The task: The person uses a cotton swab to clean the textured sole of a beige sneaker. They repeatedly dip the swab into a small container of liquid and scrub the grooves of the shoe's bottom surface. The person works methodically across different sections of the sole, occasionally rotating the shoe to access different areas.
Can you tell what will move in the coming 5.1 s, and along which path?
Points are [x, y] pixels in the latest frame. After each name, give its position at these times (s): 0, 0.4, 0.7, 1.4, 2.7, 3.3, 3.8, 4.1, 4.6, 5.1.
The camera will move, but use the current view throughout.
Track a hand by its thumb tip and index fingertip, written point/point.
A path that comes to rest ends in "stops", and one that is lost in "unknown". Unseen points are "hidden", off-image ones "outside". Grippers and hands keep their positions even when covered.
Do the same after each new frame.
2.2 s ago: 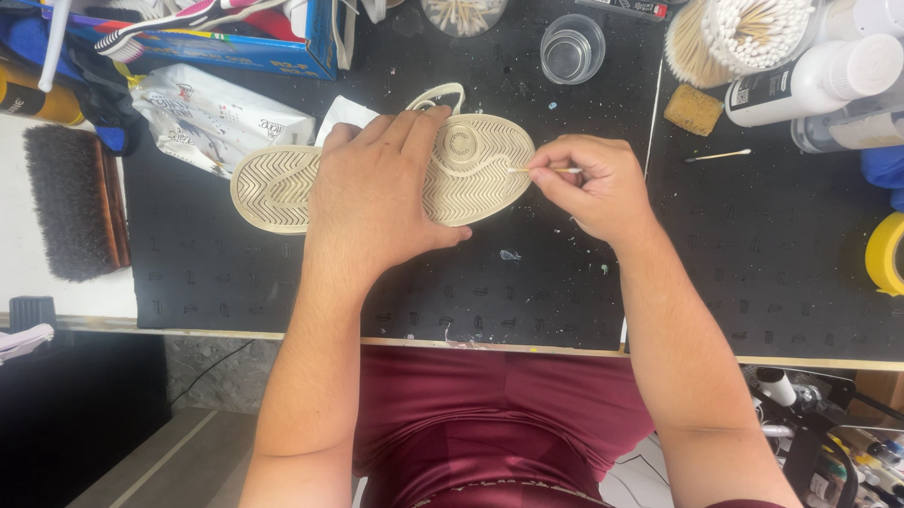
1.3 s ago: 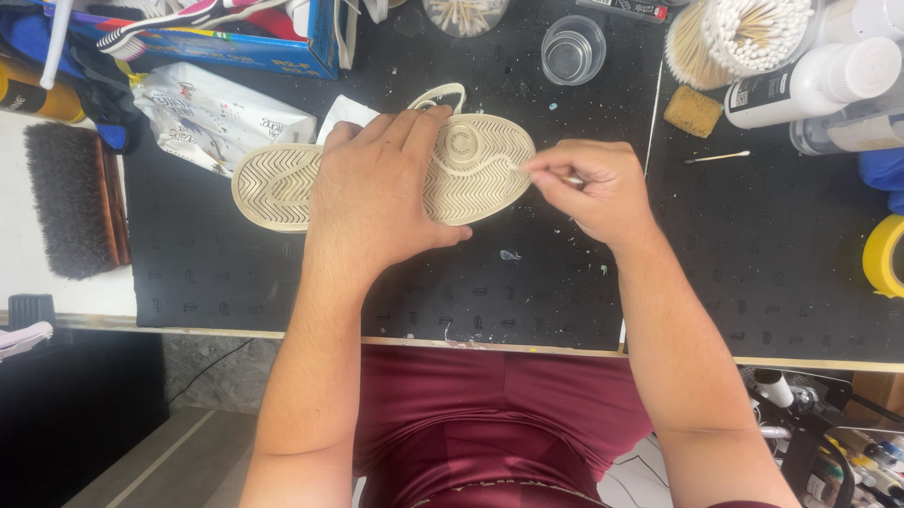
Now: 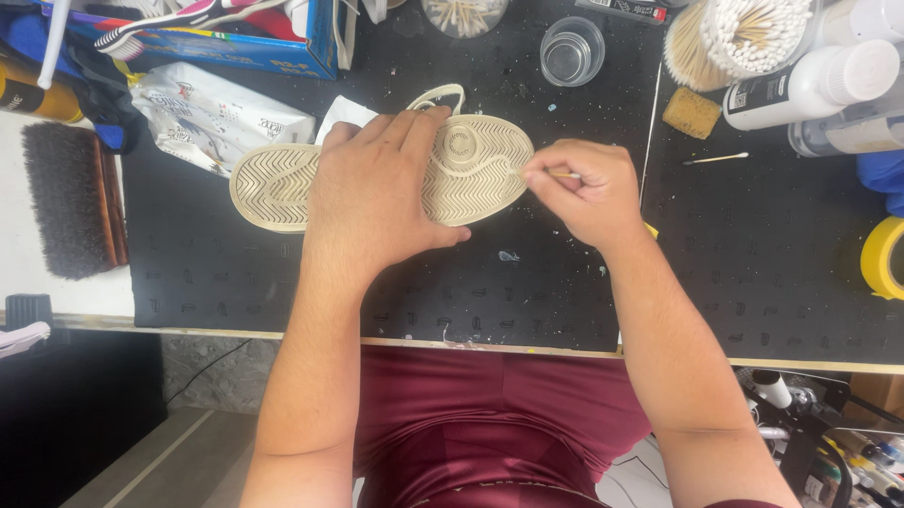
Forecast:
wooden cotton swab: [547, 174] [547, 166] [545, 165] [543, 158] [577, 116] [582, 57] [543, 178] [544, 172] [544, 175] [543, 180]
right hand: [528, 174]/[529, 169] [530, 173]/[530, 168] [529, 173]/[530, 166] [527, 168]/[527, 161] [570, 118]/[570, 113] [586, 55]/[588, 57] [537, 179]/[531, 169] [530, 175]/[531, 166] [529, 180]/[528, 175] [529, 182]/[526, 177]

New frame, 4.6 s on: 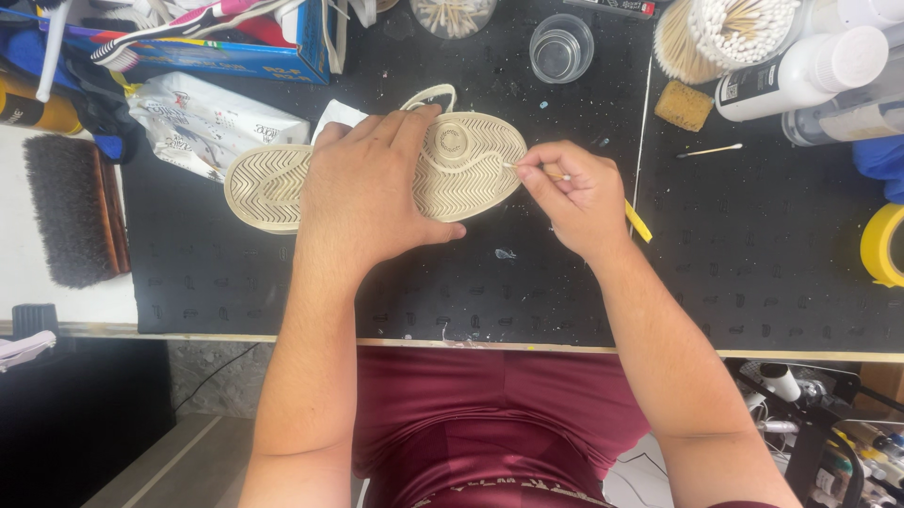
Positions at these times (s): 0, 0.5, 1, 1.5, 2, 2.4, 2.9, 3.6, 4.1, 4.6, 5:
wooden cotton swab: [537, 171] [537, 176] [536, 179] [535, 182] [531, 188] [534, 178] [536, 170] [531, 192] stops
right hand: [523, 176]/[521, 171] [523, 178]/[520, 173] [520, 182]/[517, 176] [521, 183]/[519, 179] [517, 186]/[516, 181] [517, 181]/[516, 177] [519, 170]/[520, 167] [517, 188]/[517, 184] stops

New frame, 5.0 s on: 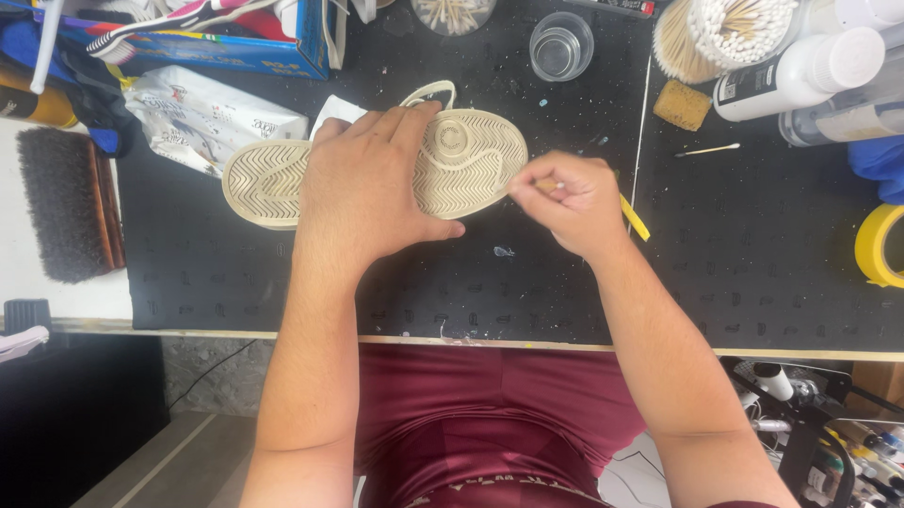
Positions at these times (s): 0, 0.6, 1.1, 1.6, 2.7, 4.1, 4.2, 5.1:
beige sneaker: [374, 169] [377, 168] [377, 166] [376, 166] [375, 170] [374, 170] [375, 169] [418, 195]
wooden cotton swab: [533, 185] [534, 182] [533, 185] [533, 184] [531, 192] [566, 153] [580, 144] hidden
left hand: [453, 237]/[427, 100] [455, 237]/[429, 99] [454, 236]/[430, 100] [455, 237]/[429, 101] [453, 238]/[429, 102] [452, 238]/[428, 99] [451, 236]/[427, 97] [449, 265]/[485, 139]
right hand: [516, 187]/[519, 185] [519, 186]/[522, 184] [516, 188]/[520, 189] [518, 189]/[523, 189] [516, 188]/[523, 189] [560, 157]/[562, 154] [584, 146]/[582, 145] [605, 147]/[584, 171]

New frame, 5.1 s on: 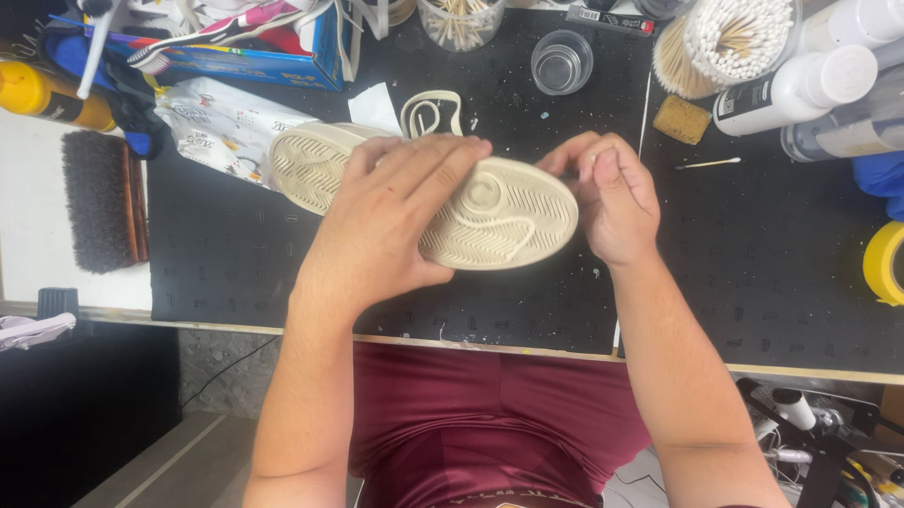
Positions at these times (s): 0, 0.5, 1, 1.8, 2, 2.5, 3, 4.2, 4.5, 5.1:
beige sneaker: [421, 196] [447, 192] [436, 197] [444, 175] stops
small bunch of cotton swabs: hidden hidden hidden hidden hidden hidden hidden hidden [805, 17] [665, 66]
left hand: [450, 264]/[482, 144] [462, 274]/[465, 162] [363, 157]/[338, 109] [395, 94]/[397, 58] [388, 95]/[388, 61] [379, 94]/[380, 62] stops
right hand: [602, 155]/[583, 178] [543, 206]/[576, 196] [555, 191]/[584, 192] unknown

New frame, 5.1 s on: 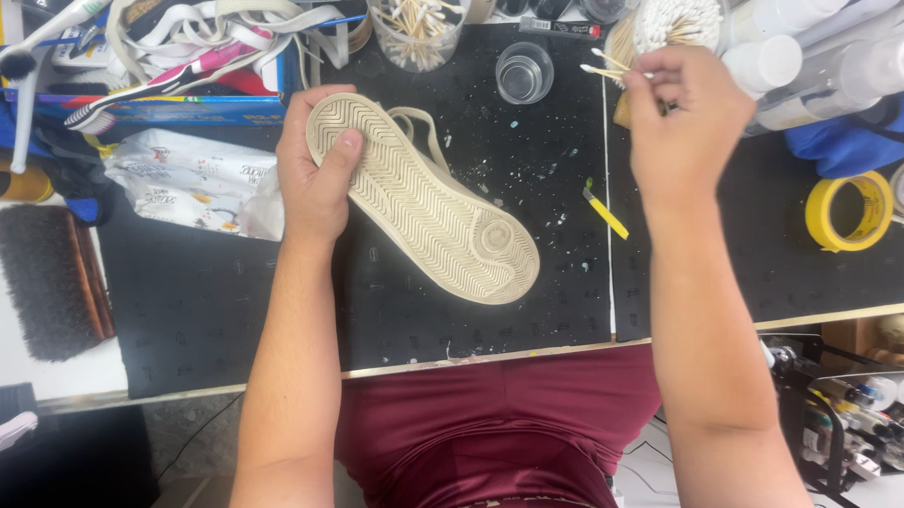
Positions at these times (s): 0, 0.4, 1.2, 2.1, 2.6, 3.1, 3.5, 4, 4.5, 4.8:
small bunch of cotton swabs: [616, 68] [605, 95] [605, 95] [605, 95] hidden hidden hidden hidden hidden hidden
large bunch of cotton swabs: hidden hidden hidden [718, 24] [621, 90] [609, 92] [592, 90] [595, 89] [605, 98] [605, 98]
right hand: [639, 79]/[648, 63] [675, 51]/[682, 22] [682, 35]/[685, 22] [771, 33]/[793, 16] [654, 97]/[662, 85] [611, 120]/[622, 112] [565, 116]/[588, 96] [592, 123]/[604, 104] [640, 89]/[627, 88] [586, 55]/[610, 65]

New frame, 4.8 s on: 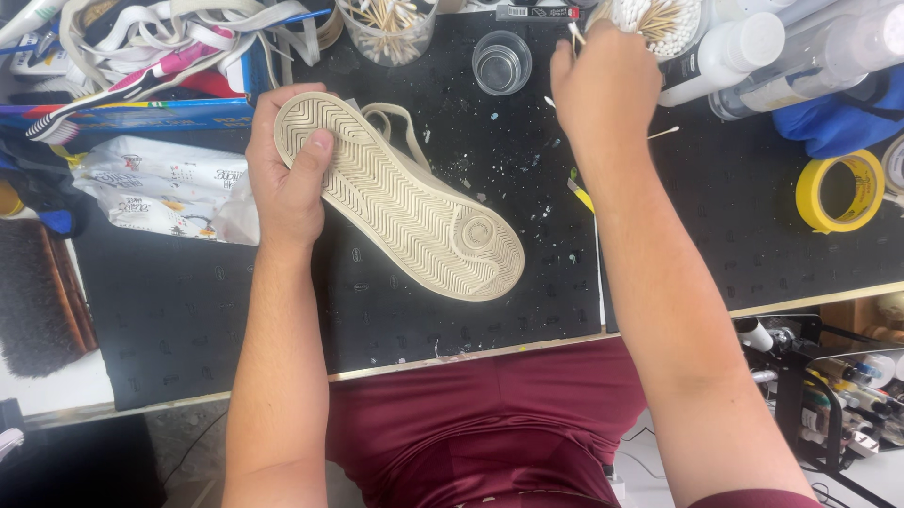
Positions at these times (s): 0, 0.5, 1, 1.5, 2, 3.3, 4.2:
large bunch of cotton swabs: [583, 89] [583, 89] [583, 89] [583, 89] [575, 92] [570, 98] [553, 105]
wooden cotton swab: [579, 38] [591, 35] [644, 98] [617, 97] hidden hidden hidden
right hand: [563, 44]/[588, 54] [567, 36]/[573, 36] [632, 98]/[644, 74] [598, 114]/[613, 93] [559, 137]/[595, 85] [553, 103]/[609, 73] [562, 53]/[565, 53]

